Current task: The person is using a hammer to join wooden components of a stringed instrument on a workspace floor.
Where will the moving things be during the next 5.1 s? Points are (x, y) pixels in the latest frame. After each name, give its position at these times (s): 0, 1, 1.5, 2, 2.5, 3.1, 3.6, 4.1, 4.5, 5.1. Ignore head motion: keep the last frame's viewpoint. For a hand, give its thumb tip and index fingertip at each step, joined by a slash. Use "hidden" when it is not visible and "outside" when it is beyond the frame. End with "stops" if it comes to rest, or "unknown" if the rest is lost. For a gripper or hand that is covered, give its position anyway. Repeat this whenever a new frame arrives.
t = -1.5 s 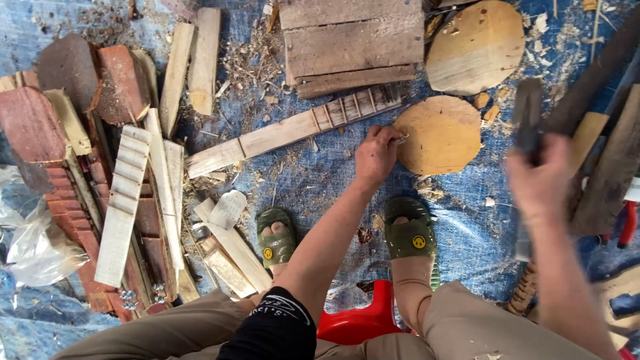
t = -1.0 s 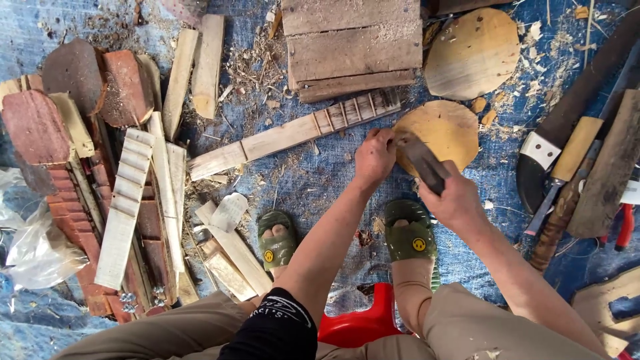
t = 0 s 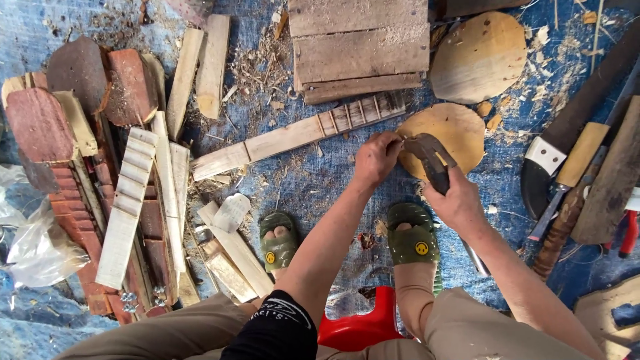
claw hammer: (437, 175) (435, 171) (429, 174) (437, 174) (431, 167) (440, 172) (430, 170) (424, 172) (449, 180) (426, 170)
left hand: (402, 144)/(400, 139) (405, 147)/(401, 143) (402, 148)/(401, 141) (403, 149)/(402, 143) (403, 143)/(401, 140) (411, 164)/(401, 130) stops
right hand: (424, 183)/(438, 160) (417, 180)/(438, 178) (423, 182)/(437, 180) (428, 184)/(439, 160) (425, 179)/(436, 177) (428, 178)/(440, 165) (425, 187)/(443, 182) (429, 188)/(438, 181) (437, 186)/(441, 187) (427, 188)/(442, 179)

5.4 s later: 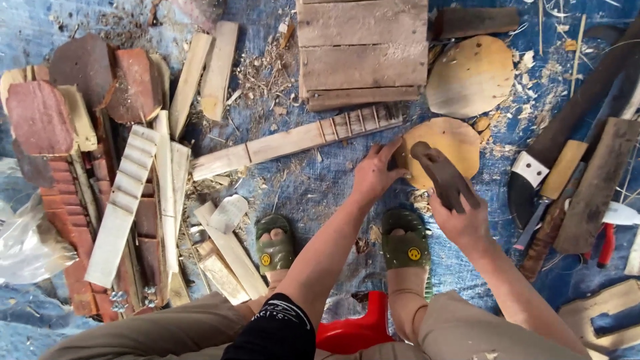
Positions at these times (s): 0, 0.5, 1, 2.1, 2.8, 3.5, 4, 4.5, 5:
claw hammer: (447, 186) (441, 191) (429, 186) (526, 170) stops
round yellow-orange wooden disc: (439, 153) (439, 153) (439, 153) (441, 155) (463, 190) (455, 181) (463, 176) (461, 181) (462, 183)
left hand: (407, 176)/(399, 139) (409, 173)/(400, 136) (407, 177)/(399, 139) (400, 162)/(395, 139) (407, 192)/(416, 168) (400, 179)/(402, 164) (255, 173)/(265, 181) (307, 205)/(318, 214) (253, 192)/(255, 186)
right hand: (426, 193)/(436, 182) (436, 192)/(439, 199) (433, 191)/(432, 194) (452, 143)/(461, 145) (491, 201)/(498, 197) (476, 197)/(479, 179) (475, 194)/(478, 183) (473, 200)/(474, 186) (474, 202)/(475, 186)

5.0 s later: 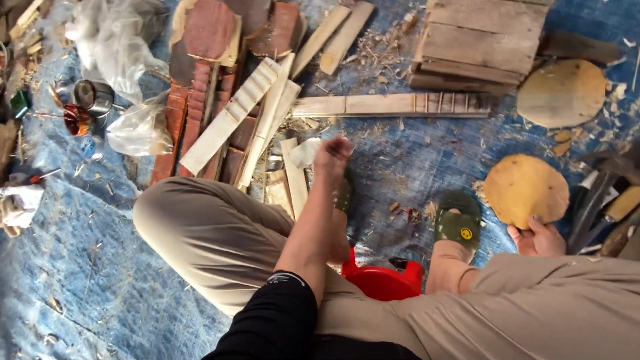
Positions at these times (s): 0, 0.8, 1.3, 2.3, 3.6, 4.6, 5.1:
left hand: (335, 141)/(339, 137) (269, 167)/(275, 159) (277, 160)/(281, 157) (314, 149)/(314, 145) (328, 174)/(322, 173) (328, 149)/(325, 155) (309, 140)/(316, 131)
right hand: (532, 214)/(536, 202) (539, 222)/(542, 214) (531, 218)/(533, 212) (522, 221)/(526, 212) stops

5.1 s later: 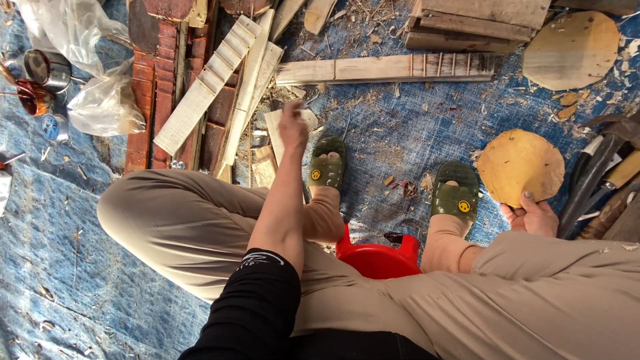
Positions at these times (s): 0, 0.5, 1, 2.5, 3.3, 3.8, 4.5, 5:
claw hammer: (605, 152) (605, 152) (605, 152) (533, 124) (560, 121) outside stops
round yellow-orange wooden disc: (520, 168) (520, 168) (514, 154) (502, 135) (502, 131) (499, 132) (506, 138) (551, 134)
left hand: (297, 115)/(303, 104) (291, 124)/(289, 123) (386, 114)/(389, 110) (473, 130)/(463, 133) (474, 130)/(465, 132) (470, 134)/(463, 135) (473, 113)/(464, 104) (406, 89)/(412, 55)
right hand: (523, 194)/(528, 185) (522, 193)/(527, 184) (538, 172)/(537, 164) (493, 146)/(504, 150) (501, 158)/(520, 165) (531, 147)/(553, 154) (530, 159)/(536, 171) (579, 156)/(588, 160)

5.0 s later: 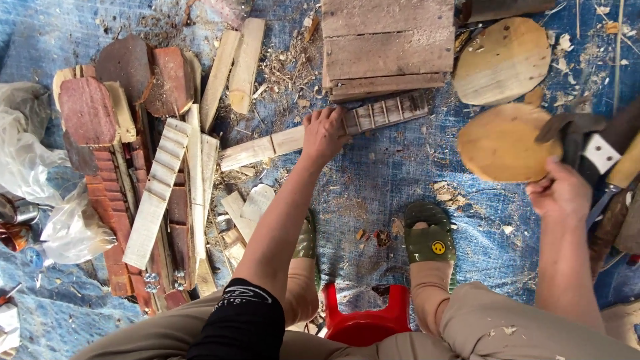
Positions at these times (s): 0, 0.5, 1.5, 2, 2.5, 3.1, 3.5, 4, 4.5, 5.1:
round yellow-orange wooden disc: (508, 143) (507, 161) (492, 176) (492, 176) (489, 173) (483, 159) (464, 155) stops
long fretted wooden instrument neck: (325, 130) (335, 153) (337, 160) stops
left hand: (348, 139)/(343, 107) (360, 163)/(359, 135) (363, 172)/(362, 142) stops
right hand: (542, 161)/(552, 165) (532, 186)/(540, 192) (513, 196)/(518, 202) (512, 198)/(516, 204) (515, 195)/(516, 197) (509, 184)/(514, 181) (492, 176)/(493, 174) (440, 184)/(458, 154) (419, 181)/(434, 156) (428, 156)/(430, 152)

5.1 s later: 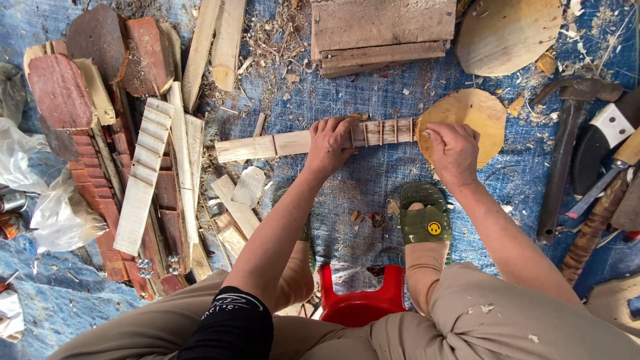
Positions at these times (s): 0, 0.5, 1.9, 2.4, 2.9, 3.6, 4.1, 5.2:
left hand: (353, 153)/(354, 121) (355, 152)/(355, 120) (354, 153)/(354, 121) (353, 153)/(355, 120) (353, 154)/(353, 121) (352, 154)/(353, 123) (352, 154)/(353, 123) (422, 137)/(425, 125)
right hand: (426, 133)/(428, 128) (425, 131)/(425, 127) (453, 157)/(442, 140) (453, 165)/(440, 141) (421, 151)/(438, 135) (423, 150)/(433, 131) stops

